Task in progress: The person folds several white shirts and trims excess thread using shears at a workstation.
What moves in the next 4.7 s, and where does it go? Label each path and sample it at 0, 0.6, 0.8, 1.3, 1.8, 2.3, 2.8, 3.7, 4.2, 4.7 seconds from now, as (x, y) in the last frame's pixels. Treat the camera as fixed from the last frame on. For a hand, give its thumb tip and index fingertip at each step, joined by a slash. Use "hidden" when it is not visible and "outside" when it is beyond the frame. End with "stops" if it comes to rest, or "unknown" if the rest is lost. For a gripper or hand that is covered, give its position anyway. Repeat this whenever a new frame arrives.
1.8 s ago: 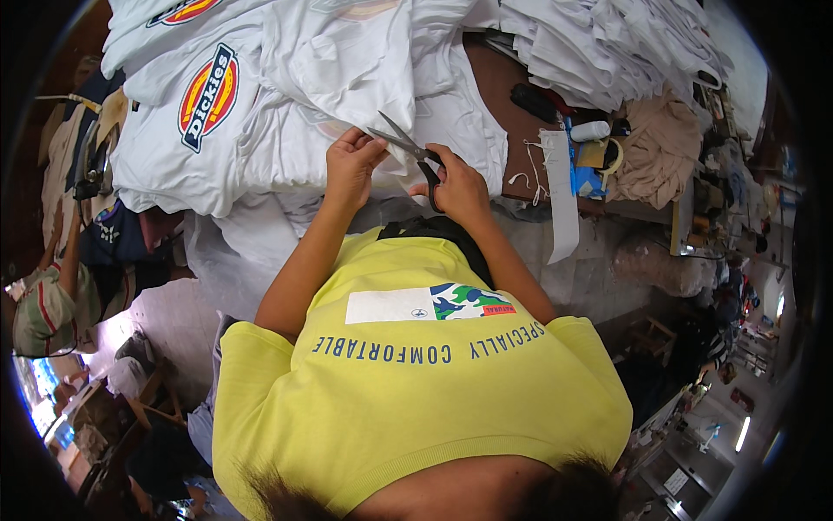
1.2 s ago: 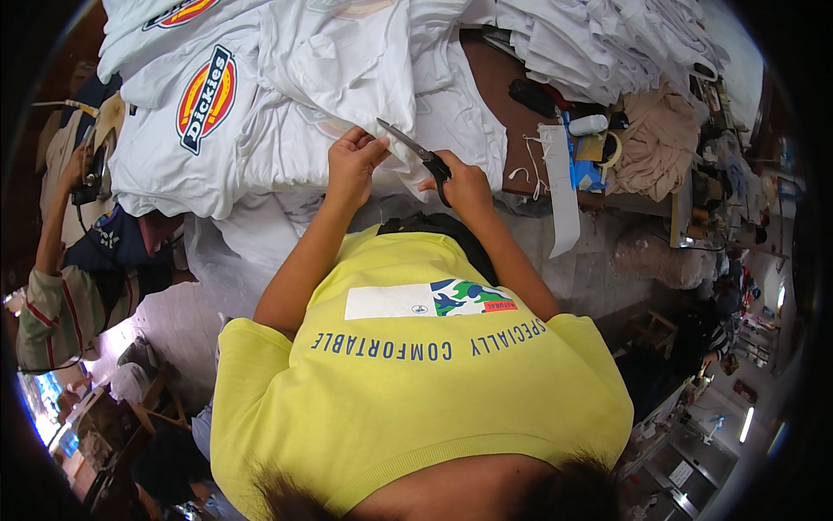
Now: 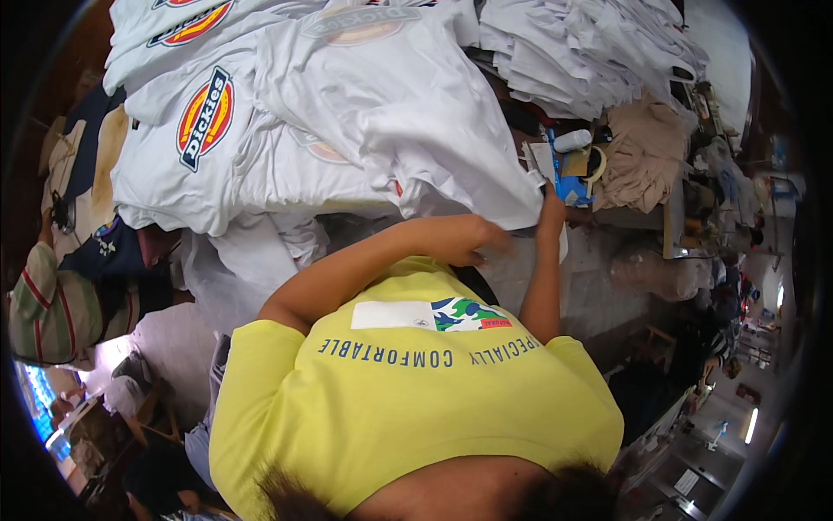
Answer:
white Dickies tank top: (397, 104) (384, 92) (386, 164) (402, 110) (386, 149) (353, 213) (362, 212) (365, 125) (379, 133) (372, 141)
left hand: (495, 236)/(518, 223) (421, 184)/(432, 173) (398, 331)/(423, 325) (382, 156)/(370, 136) (349, 158)/(349, 142) (309, 242)/(310, 217) (198, 262)/(214, 187) (263, 193)/(275, 181) (277, 238)/(275, 236) (295, 221)/(308, 207)
right hand: (541, 196)/(547, 177) (400, 184)/(390, 159) (390, 138)/(384, 111) (451, 80)/(450, 51) (476, 145)/(483, 118) (399, 215)/(384, 187) (502, 234)/(461, 209) (453, 197)/(438, 176) (535, 218)/(531, 220) (535, 231)/(539, 226)

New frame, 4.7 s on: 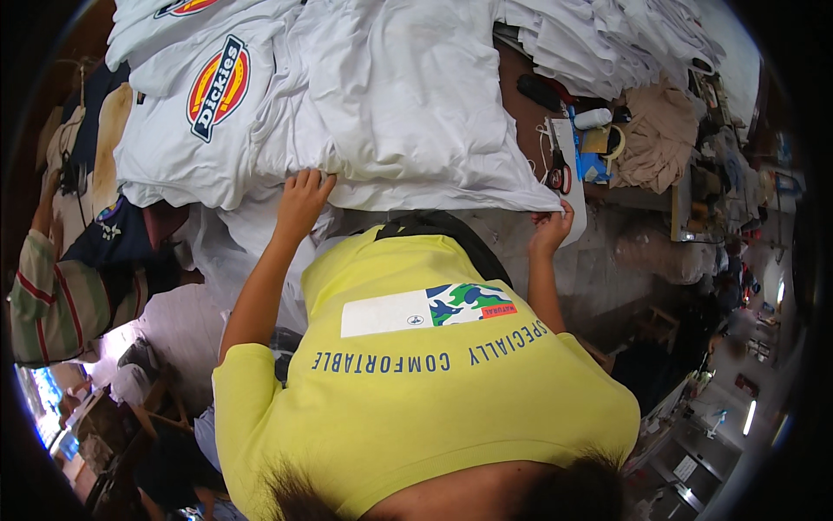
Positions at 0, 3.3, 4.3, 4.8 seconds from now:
white Dickies tank top: (397, 111) outside (383, 97) (384, 101)

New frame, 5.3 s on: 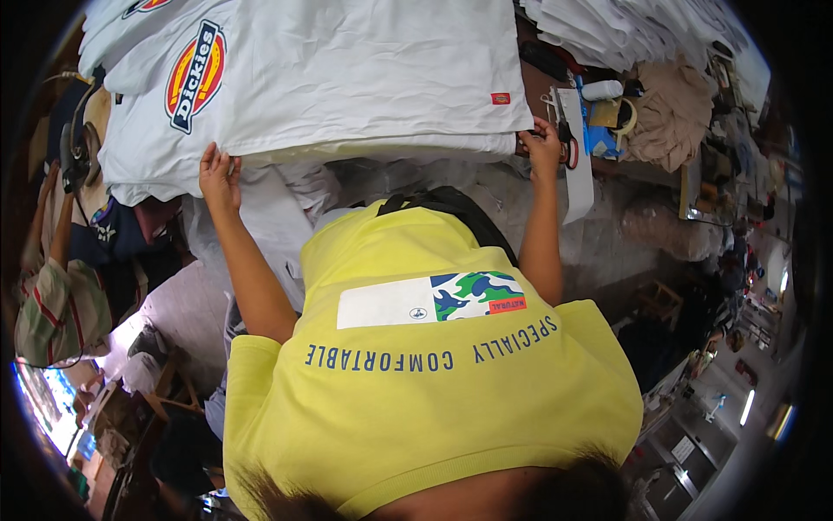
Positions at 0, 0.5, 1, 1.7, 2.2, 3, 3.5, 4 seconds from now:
white Dickies tank top: (377, 72) (372, 68) (380, 65) (387, 103) (378, 89) (374, 122) (370, 118) (398, 242)
left hand: (226, 154)/(213, 145) (223, 154)/(211, 145) (218, 155)/(207, 147) (241, 212)/(234, 206) (258, 96)/(244, 84) (315, 123)/(293, 108) (257, 117)/(254, 129) (102, 226)/(101, 170)
right hand: (520, 130)/(530, 118) (522, 123)/(533, 115) (537, 131)/(544, 126) (489, 217)/(488, 215) (475, 65)/(478, 47) (405, 96)/(418, 83) (499, 52)/(468, 47) (698, 221)/(703, 233)

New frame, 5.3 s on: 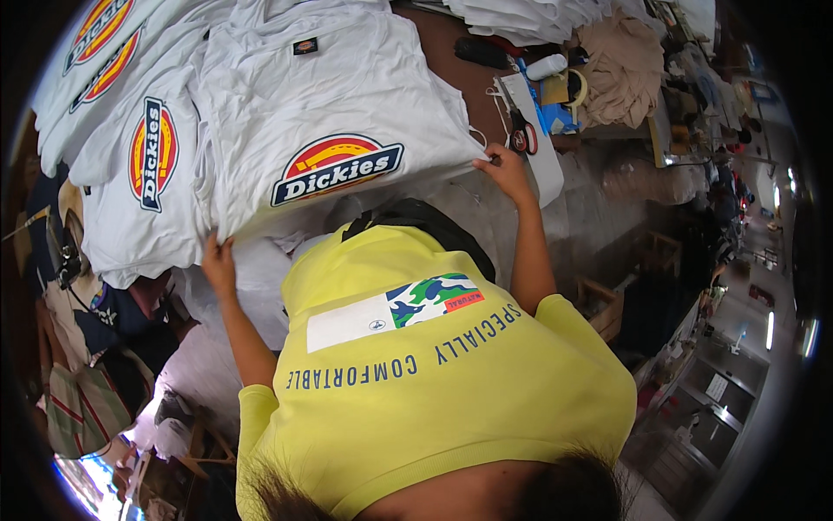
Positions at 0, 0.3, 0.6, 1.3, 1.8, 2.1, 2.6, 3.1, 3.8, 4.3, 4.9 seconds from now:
white Dickies tank top: (332, 143) (334, 155) (344, 152) (364, 147) (371, 147) (370, 145) (362, 144) (335, 135) (327, 135) stops
left hand: (228, 239)/(221, 237) (201, 239)/(194, 233) (330, 80)/(325, 72) outside/(381, 11) outside/(370, 17) outside/(372, 18) (347, 18)/(353, 32) (205, 117)/(210, 119) (172, 82)/(206, 71) (200, 107)/(191, 98) (269, 124)/(248, 95)
right hand: (473, 166)/(485, 160) (472, 184)/(482, 180) (467, 188)/(474, 179) (468, 188)/(471, 180) (481, 179)/(483, 180) (477, 171)/(480, 173) (482, 161)/(492, 154) (428, 26)/(416, 33) outside/(389, 9) (408, 22)/(412, 15) (371, 79)/(372, 48)

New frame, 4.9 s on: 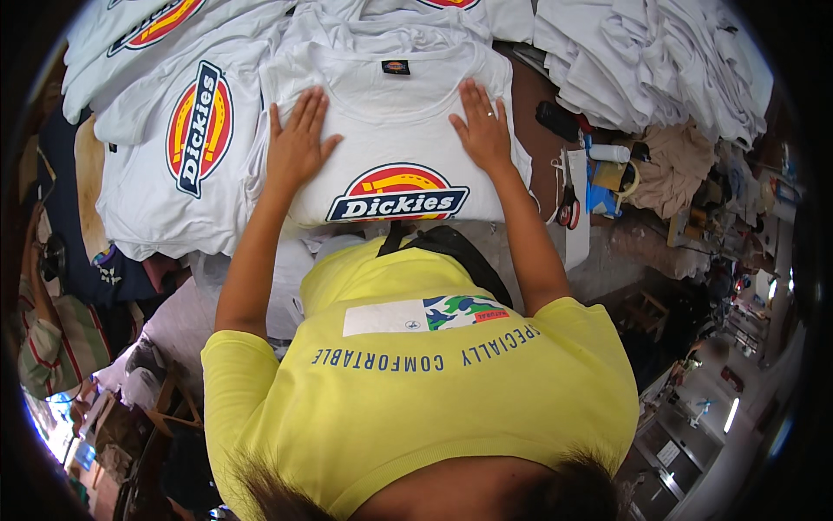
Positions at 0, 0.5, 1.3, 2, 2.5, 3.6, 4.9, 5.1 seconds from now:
white Dickies tank top: (394, 159) (395, 157) (369, 159) (383, 172) (390, 180) (390, 168) (386, 156) (390, 166)
left hand: (338, 132)/(323, 94) (307, 42)/(292, 41) (275, 220)/(267, 222) (337, 259)/(339, 243) (333, 265)/(332, 250) (260, 247)/(247, 231) (283, 40)/(271, 40) (262, 113)/(262, 99)
right hand: (451, 116)/(462, 85) (462, 54)/(470, 31) (340, 21)/(338, 10) (448, 85)/(438, 74) (417, 118)/(403, 97) (427, 162)/(433, 134) (465, 44)/(474, 35) (502, 102)/(501, 92)

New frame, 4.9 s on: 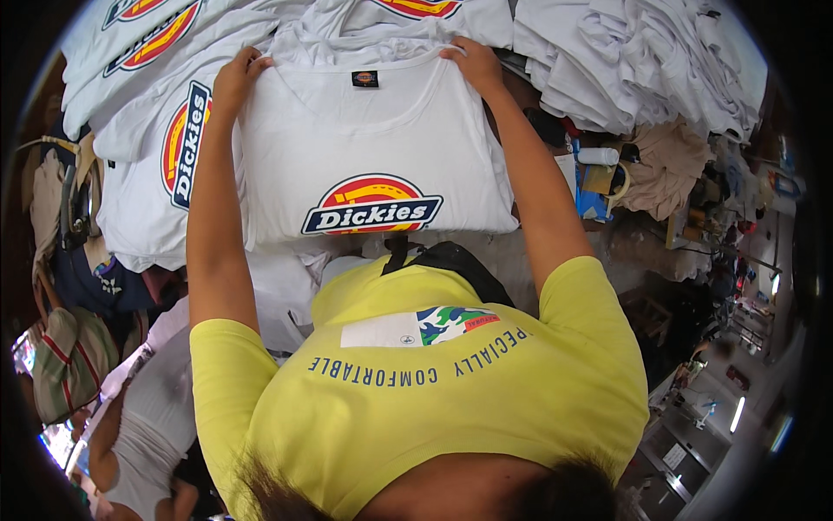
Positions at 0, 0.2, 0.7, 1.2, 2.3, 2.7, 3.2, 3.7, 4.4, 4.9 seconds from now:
white Dickies tank top: (371, 169) (372, 179) (377, 191) (379, 189) (396, 186) (396, 190) (396, 189) (376, 181) (377, 182) (377, 193)
left hand: (268, 59)/(258, 59) (250, 130)/(249, 117) (325, 228)/(332, 208) (338, 227)/(316, 191) (382, 57)/(400, 58) (352, 143)/(374, 125) (391, 173)/(379, 122) (322, 199)/(309, 157) (275, 236)/(249, 236) (281, 252)/(275, 253)
right hand: (446, 54)/(455, 45) (484, 110)/(481, 101) (440, 202)/(430, 182) (420, 198)/(433, 160) (494, 233)/(504, 230) (485, 246)/(484, 240) (485, 248)/(485, 240) (484, 246)/(485, 237) (324, 227)/(313, 214) (450, 123)/(450, 113)

